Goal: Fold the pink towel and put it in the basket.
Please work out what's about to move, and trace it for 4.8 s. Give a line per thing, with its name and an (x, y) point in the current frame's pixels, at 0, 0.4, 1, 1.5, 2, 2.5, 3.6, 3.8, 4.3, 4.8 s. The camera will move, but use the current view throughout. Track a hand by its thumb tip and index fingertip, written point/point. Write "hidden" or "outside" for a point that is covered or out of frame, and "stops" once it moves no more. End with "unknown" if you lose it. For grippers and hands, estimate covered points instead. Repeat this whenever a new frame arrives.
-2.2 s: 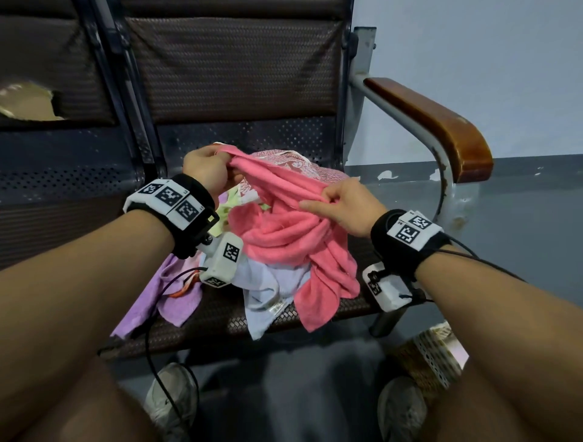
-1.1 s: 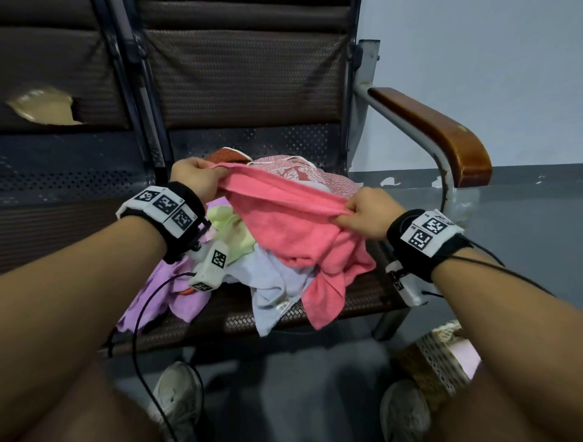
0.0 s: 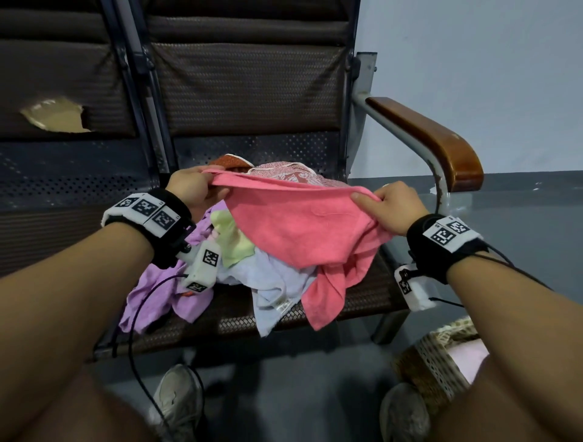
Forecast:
pink towel: (305, 228) (308, 231) (302, 224) (311, 152) (333, 121) (359, 163) outside (327, 119) (312, 241) (307, 217)
left hand: (212, 178)/(227, 170) (216, 181)/(228, 172) (219, 163)/(218, 168) (231, 84)/(207, 84) (212, 25)/(218, 56) (347, 95)/(356, 112) (294, 10)/outside (281, 150)/(281, 144) (275, 263)/(280, 255) (283, 192)/(269, 178)
right hand: (352, 195)/(383, 216) (363, 209)/(381, 229) (375, 192)/(365, 183) (401, 87)/(423, 118) (403, 59)/(420, 90) (338, 66)/(332, 110) (394, 5)/(375, 11) (357, 143)/(346, 152) (348, 269)/(353, 266) (332, 195)/(334, 183)

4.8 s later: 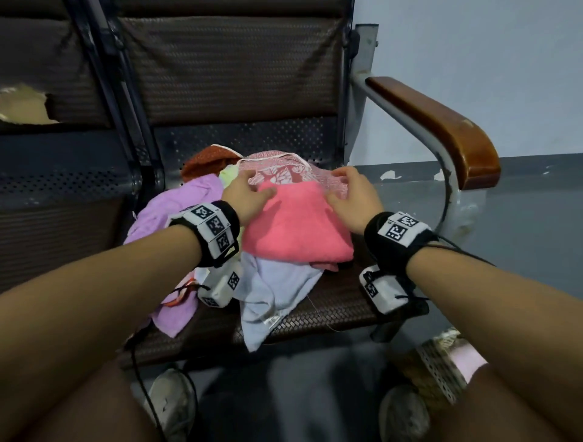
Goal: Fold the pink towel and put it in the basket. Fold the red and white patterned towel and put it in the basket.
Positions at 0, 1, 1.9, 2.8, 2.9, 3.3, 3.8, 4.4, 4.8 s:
pink towel: (297, 223) (296, 259) (391, 263) outside outside outside outside hidden hidden
red and white patterned towel: (287, 170) (287, 170) (287, 170) (287, 170) (287, 170) (287, 170) (287, 170) (287, 170) (285, 194)
left hand: (273, 189)/(258, 173) (267, 207)/(259, 213) (371, 199)/(351, 190) outside outside outside (444, 253)/(436, 255) (275, 255)/(277, 240) (281, 217)/(290, 207)
right hand: (328, 192)/(330, 177) (327, 238)/(327, 252) (361, 237)/(354, 213) outside outside outside (445, 246)/(436, 251) (315, 235)/(319, 238) (295, 207)/(292, 196)

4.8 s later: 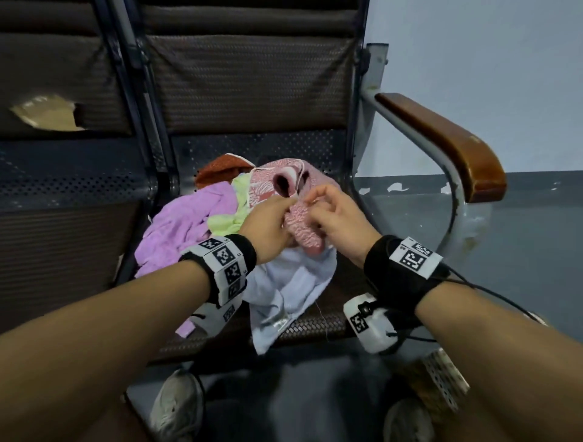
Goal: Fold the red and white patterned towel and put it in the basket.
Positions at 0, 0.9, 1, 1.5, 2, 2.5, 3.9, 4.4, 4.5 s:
red and white patterned towel: (296, 202) (321, 226) (319, 226) (303, 236) (303, 223) (311, 228) (307, 222) (314, 223) (316, 225)
left hand: (293, 225)/(301, 215) (300, 207)/(281, 205) (303, 191)/(273, 210) (274, 220)/(261, 220) (303, 177)/(308, 181) (326, 174)/(322, 179) (246, 173)/(252, 168) (262, 169)/(264, 172) (264, 172)/(266, 174)
right hand: (307, 215)/(304, 204) (372, 215)/(361, 207) (363, 219)/(381, 205) (357, 193)/(339, 189) (334, 231)/(314, 246) (313, 207)/(316, 226) (364, 230)/(365, 239) (366, 207)/(383, 229) (366, 211)/(386, 232)

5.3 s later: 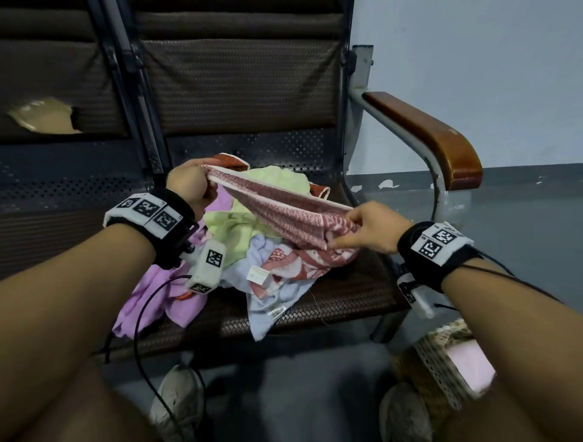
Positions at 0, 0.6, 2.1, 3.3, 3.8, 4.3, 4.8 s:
red and white patterned towel: (291, 226) (289, 216) (306, 124) (311, 136) (292, 187) (300, 246) (285, 225)
left hand: (209, 180)/(229, 166) (209, 173)/(215, 166) outside/(216, 40) (281, 33)/(280, 12) (265, 210)/(258, 205) (265, 231)/(267, 233) (266, 189)/(259, 183)
right hand: (327, 247)/(345, 242) (352, 222)/(377, 215) (406, 20)/(405, 42) (382, 50)/(353, 48) (339, 201)/(324, 210) (331, 242)/(327, 239) (295, 242)/(296, 229)

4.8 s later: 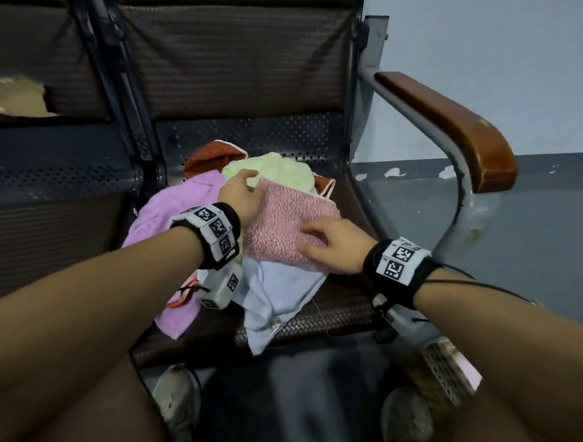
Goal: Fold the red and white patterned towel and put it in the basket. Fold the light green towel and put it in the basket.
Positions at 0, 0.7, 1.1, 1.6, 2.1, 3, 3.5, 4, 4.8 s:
red and white patterned towel: (287, 226) (303, 237) (309, 249) (324, 243) (471, 254) (482, 364) (472, 365) stops
light green towel: (273, 170) (273, 170) (273, 170) (273, 170) (273, 170) (273, 170) (273, 170) (273, 170) (268, 185)
left hand: (266, 183)/(258, 176) (271, 227)/(269, 216) (259, 193)/(244, 214) (314, 215)/(305, 212) (485, 236)/(473, 237) (471, 347)/(452, 335) (540, 330)/(538, 333) (322, 236)/(320, 232) (243, 191)/(238, 209)
right hand: (298, 245)/(299, 229) (333, 237)/(334, 248) (326, 245)/(330, 257) (336, 257)/(344, 254) (500, 245)/(480, 231) (503, 355)/(493, 357) (537, 323)/(531, 331) (332, 228)/(326, 231) (292, 196)/(292, 203)

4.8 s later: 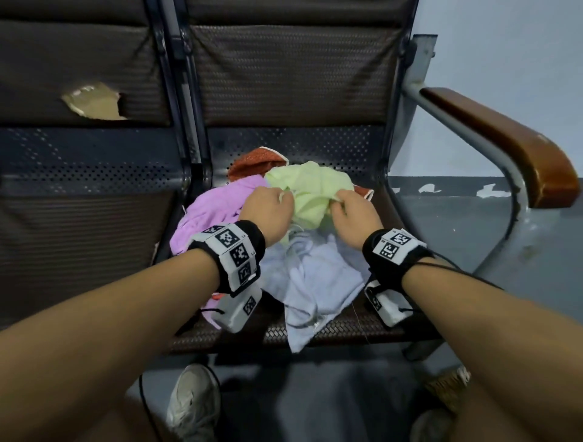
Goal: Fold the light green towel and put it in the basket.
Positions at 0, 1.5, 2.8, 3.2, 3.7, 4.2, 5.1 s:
light green towel: (308, 191) (338, 193) (327, 214) (324, 218) (316, 206) (319, 221) (343, 210)
left hand: (292, 194)/(286, 211) (311, 185)/(327, 177) (319, 174)/(332, 165) (330, 174)/(347, 164) (263, 172)/(283, 153) (257, 169)/(264, 165) (294, 175)/(294, 162)
right hand: (336, 203)/(335, 209) (417, 196)/(398, 191) (366, 243)/(340, 256) (336, 215)/(341, 232) (373, 200)/(373, 219) (363, 242)/(389, 244) (444, 215)/(431, 217)

